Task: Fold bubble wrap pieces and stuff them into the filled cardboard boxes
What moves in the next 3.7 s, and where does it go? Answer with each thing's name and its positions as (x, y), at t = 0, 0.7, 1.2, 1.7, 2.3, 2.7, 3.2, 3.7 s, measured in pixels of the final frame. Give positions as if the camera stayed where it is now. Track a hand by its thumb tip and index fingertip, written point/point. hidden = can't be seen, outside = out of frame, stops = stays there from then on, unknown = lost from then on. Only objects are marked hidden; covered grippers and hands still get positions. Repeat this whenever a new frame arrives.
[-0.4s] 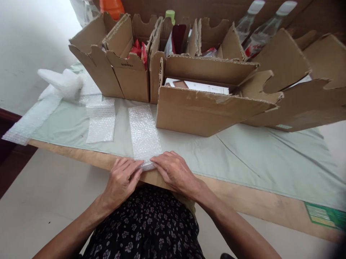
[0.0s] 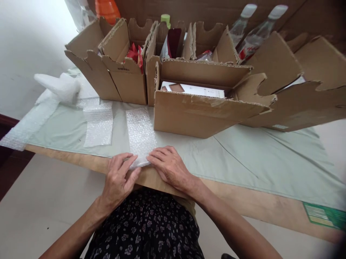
long bubble wrap strip: (141, 140) (145, 153) (147, 154) (144, 151) (179, 171) (295, 122) (240, 91) (248, 94)
left hand: (137, 165)/(138, 157) (137, 165)/(140, 157) (138, 160)/(139, 152) (128, 161)/(121, 141) (170, 175)/(176, 163) (171, 151)/(166, 124) (170, 126)/(159, 105) (169, 125)/(156, 99)
right hand: (153, 163)/(147, 162) (156, 163)/(150, 158) (156, 156)/(152, 147) (162, 151)/(156, 146) (182, 182)/(182, 150) (292, 126)/(293, 106) (245, 92)/(243, 99) (319, 85)/(312, 81)

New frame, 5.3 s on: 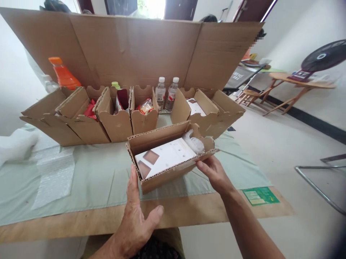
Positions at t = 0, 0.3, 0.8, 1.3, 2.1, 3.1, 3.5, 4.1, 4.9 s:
cardboard box with white carton: (170, 158) (185, 158) (187, 150) (187, 140) (174, 115) (169, 104) stops
cardboard box with rice cracker pack: (144, 112) (144, 112) (144, 112) (144, 112) (144, 112) (178, 154) (166, 151) (144, 139) (144, 139)
short bubble wrap strip: (55, 180) (55, 180) (55, 180) (55, 180) (55, 180) (55, 180) (55, 180) (55, 180) (117, 188)
right hand: (196, 160)/(190, 148) (201, 186)/(206, 168) (204, 172)/(198, 161) (190, 164)/(190, 159) (175, 131)/(181, 141) (224, 170)/(223, 164) (188, 174)/(189, 161) (139, 181)/(135, 182) (147, 176)/(138, 183)

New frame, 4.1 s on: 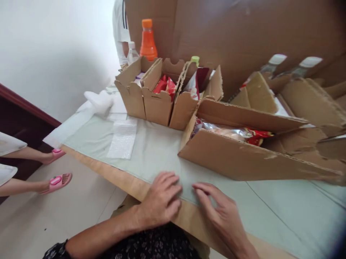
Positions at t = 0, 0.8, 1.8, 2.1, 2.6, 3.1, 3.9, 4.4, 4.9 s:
short bubble wrap strip: (123, 139) (173, 181) (192, 191) (199, 193) (202, 205) (195, 204) (199, 207) (195, 197) (193, 190)
left hand: (177, 198)/(184, 187) (178, 232)/(192, 227) (181, 196)/(190, 191) (179, 191)/(186, 186) (173, 177)/(170, 172) (170, 168)/(177, 158) (182, 249)/(196, 236) (185, 214)/(192, 201) (184, 198)/(188, 189)
right hand: (200, 190)/(194, 186) (211, 189)/(197, 190) (197, 204)/(192, 188) (243, 209)/(239, 196) (244, 213)/(244, 203) (230, 221)/(224, 194) outside/(191, 233) (203, 226)/(192, 215) (203, 217)/(197, 206)

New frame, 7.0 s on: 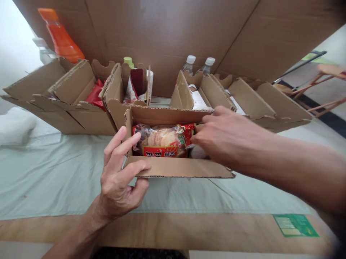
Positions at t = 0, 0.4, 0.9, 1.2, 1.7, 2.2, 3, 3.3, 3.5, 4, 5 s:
cardboard box with rice cracker pack: (173, 146) (167, 140) (174, 163) (165, 145) (144, 186) (146, 174) (166, 102) stops
cardboard box with maroon and white bag: (128, 94) (128, 94) (128, 94) (128, 94) (128, 94) (128, 94) (128, 94) (128, 94) (128, 94) (128, 94) (174, 195)
left hand: (142, 170)/(150, 169) (136, 167)/(109, 134) (134, 203)/(123, 165) (124, 222)/(91, 156) (127, 244)/(93, 203) outside/(130, 213) (171, 176)/(169, 149) (164, 200)/(169, 178) (160, 222)/(166, 196) (157, 217)/(163, 201) (127, 210)/(124, 188)

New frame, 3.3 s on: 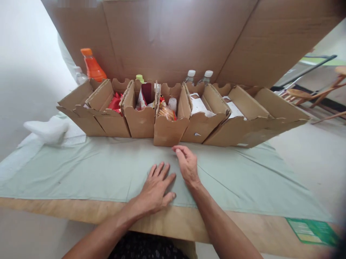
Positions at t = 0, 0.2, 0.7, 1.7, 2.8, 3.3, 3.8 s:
cardboard box with maroon and white bag: (141, 112) (141, 112) (141, 112) (179, 184) (183, 142) (190, 144) (201, 148)
pale green tablecloth: (165, 162) (165, 162) (165, 162) (165, 162) (142, 156) (151, 180) (151, 180)
left hand: (170, 195)/(175, 176) (167, 215)/(173, 192) (165, 209)/(170, 195) (138, 198)/(136, 179) (137, 169)/(139, 173) unknown
right hand: (177, 150)/(172, 149) (162, 151)/(161, 138) (145, 125)/(145, 108) (201, 209)/(201, 196) (206, 171)/(203, 173) unknown

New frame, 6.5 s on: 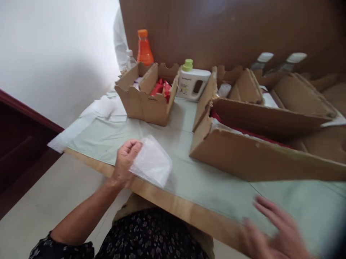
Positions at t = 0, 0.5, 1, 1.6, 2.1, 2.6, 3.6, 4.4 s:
wide bubble wrap sheet: (151, 161) (203, 215) (197, 205) (196, 202) (195, 200) (194, 200) (195, 190) (193, 199)
left hand: (140, 142)/(139, 146) (183, 189)/(185, 176) (171, 170)/(172, 158) (183, 180)/(188, 161) (191, 207)/(196, 180) (160, 230)/(181, 201) (171, 176)/(167, 171) (175, 207)/(185, 206)

